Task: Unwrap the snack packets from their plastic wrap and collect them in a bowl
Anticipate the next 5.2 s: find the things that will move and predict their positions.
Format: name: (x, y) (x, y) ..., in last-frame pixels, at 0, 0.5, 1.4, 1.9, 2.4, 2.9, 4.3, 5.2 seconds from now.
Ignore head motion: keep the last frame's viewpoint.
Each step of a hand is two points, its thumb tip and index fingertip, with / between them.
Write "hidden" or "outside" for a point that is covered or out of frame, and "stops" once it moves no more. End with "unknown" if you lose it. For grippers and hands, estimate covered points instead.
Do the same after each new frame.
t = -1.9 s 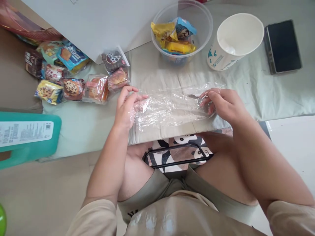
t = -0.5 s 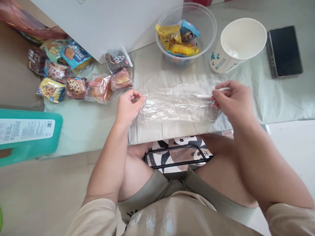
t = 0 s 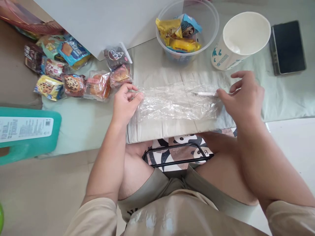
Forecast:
clear plastic wrap sheet: (178, 103) (174, 100) (157, 114) (161, 126) (162, 114) (170, 105) (171, 106) (172, 108)
left hand: (144, 94)/(137, 92) (140, 94)/(131, 89) (129, 114)/(126, 99) (151, 123)/(156, 109) (150, 110)/(154, 111) (158, 118)/(161, 119) (161, 103)/(159, 98) (157, 97)/(157, 98)
right hand: (221, 91)/(227, 81) (222, 92)/(223, 90) (156, 126)/(149, 104) (170, 138)/(152, 120) (171, 121)/(167, 119) (185, 104)/(181, 108) (190, 111)/(182, 95) (190, 111)/(182, 97)

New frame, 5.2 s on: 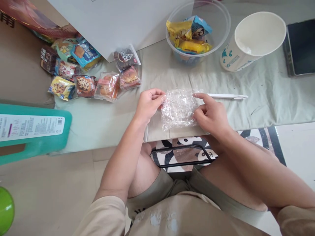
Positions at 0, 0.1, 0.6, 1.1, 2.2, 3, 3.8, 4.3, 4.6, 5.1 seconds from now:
clear plastic wrap sheet: (180, 109) (179, 109) (180, 108) (182, 108) (183, 109) (182, 105) (182, 101) (180, 107) (178, 103) (178, 112)
left hand: (165, 98)/(165, 98) (168, 96)/(166, 100) (164, 99)/(163, 97) (167, 106)/(162, 93) (164, 96)/(161, 93) (169, 114)/(165, 109) (176, 113)/(185, 103) (164, 116)/(174, 101) (175, 123)/(179, 117) (167, 117)/(167, 119)
right hand: (199, 112)/(190, 98) (198, 113)/(189, 98) (201, 112)/(193, 101) (203, 111)/(196, 99) (202, 111)/(203, 86) (202, 109)/(201, 87) (180, 124)/(176, 105) (181, 129)/(179, 115) (185, 123)/(183, 122) (188, 121)/(186, 120)

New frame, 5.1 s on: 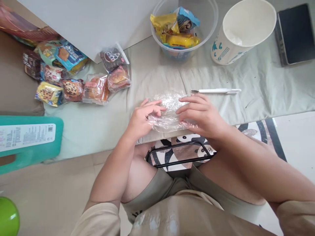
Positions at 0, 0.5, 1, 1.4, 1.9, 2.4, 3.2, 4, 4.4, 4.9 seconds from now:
clear plastic wrap sheet: (170, 111) (167, 108) (169, 109) (169, 108) (170, 107) (176, 108) (251, 16) (238, 37) (245, 30) (256, 17)
left hand: (159, 117)/(159, 119) (155, 117)/(156, 120) (154, 109)/(154, 105) (157, 109)/(155, 109) (152, 102)/(156, 99) (175, 107)/(171, 105) (214, 20)/(232, 17) (226, 35)/(227, 45) (241, 30)/(248, 24) unknown
right hand: (181, 120)/(179, 119) (180, 114)/(176, 111) (185, 108)/(180, 96) (175, 116)/(172, 113) (177, 110)/(178, 111) (179, 108)/(178, 103) (262, 58)/(264, 54) (298, 44)/(293, 54) (283, 48)/(283, 54) (229, 66)/(236, 66)

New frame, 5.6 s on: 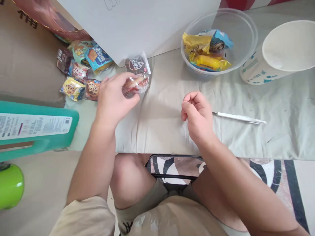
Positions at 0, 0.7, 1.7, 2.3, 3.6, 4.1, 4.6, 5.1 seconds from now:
clear plastic wrap sheet: (136, 85) (174, 107) (177, 110) (176, 105) (177, 108) (178, 108) (188, 109) (190, 110)
red-brown snack packet: (135, 85) (173, 107) (173, 109) (175, 104) (184, 112) (187, 112) (188, 109) (188, 110)
white utility knife: (238, 118) (230, 116) (191, 120) (224, 106) (237, 102) stops
left hand: (136, 95)/(137, 78) (174, 113)/(165, 86) (182, 123)/(175, 93) (180, 114)/(167, 90) (173, 103)/(167, 105) (167, 101)/(160, 103) (156, 101)/(147, 95) (168, 109)/(168, 112)
right hand: (182, 104)/(185, 104) (230, 123)/(228, 112) (191, 121)/(199, 136) (224, 110)/(221, 114) (187, 118)/(189, 107) (209, 111)/(204, 101) (245, 114)/(251, 105) (220, 111)/(213, 109)

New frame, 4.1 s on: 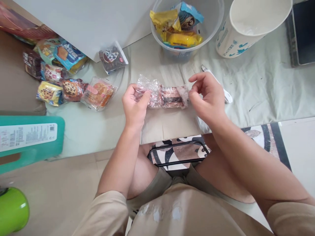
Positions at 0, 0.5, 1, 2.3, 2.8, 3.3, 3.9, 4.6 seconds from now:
clear plastic wrap sheet: (161, 94) (170, 93) (173, 94) (168, 75) (169, 84) (170, 84) (171, 89) (174, 96)
left hand: (149, 88)/(142, 93) (138, 90)/(129, 87) (150, 96)/(151, 99) (134, 75)/(135, 73) (150, 99)/(151, 92) (144, 100)/(144, 100) (140, 118)/(133, 124) (158, 146)/(151, 152)
right hand: (190, 90)/(184, 82) (223, 87)/(226, 76) (199, 89)/(194, 89) (250, 39)/(256, 33) (187, 97)/(178, 79) (192, 100)/(188, 100) (196, 116)/(198, 114) (199, 120)/(213, 128)

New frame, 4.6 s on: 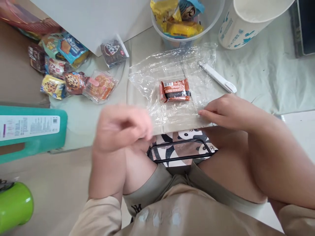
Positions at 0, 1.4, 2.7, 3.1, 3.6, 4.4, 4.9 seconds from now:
clear plastic wrap sheet: (173, 88) (178, 97) (173, 94) (176, 92) (175, 92) (176, 87) (167, 94)
red-brown snack packet: (175, 90) hidden outside stops
left hand: (155, 127)/(148, 137) (153, 86)/(158, 76) (156, 90)/(159, 77) (155, 93)/(156, 94) (153, 133)/(164, 118) (136, 82)/(137, 89) (127, 87)/(129, 95)

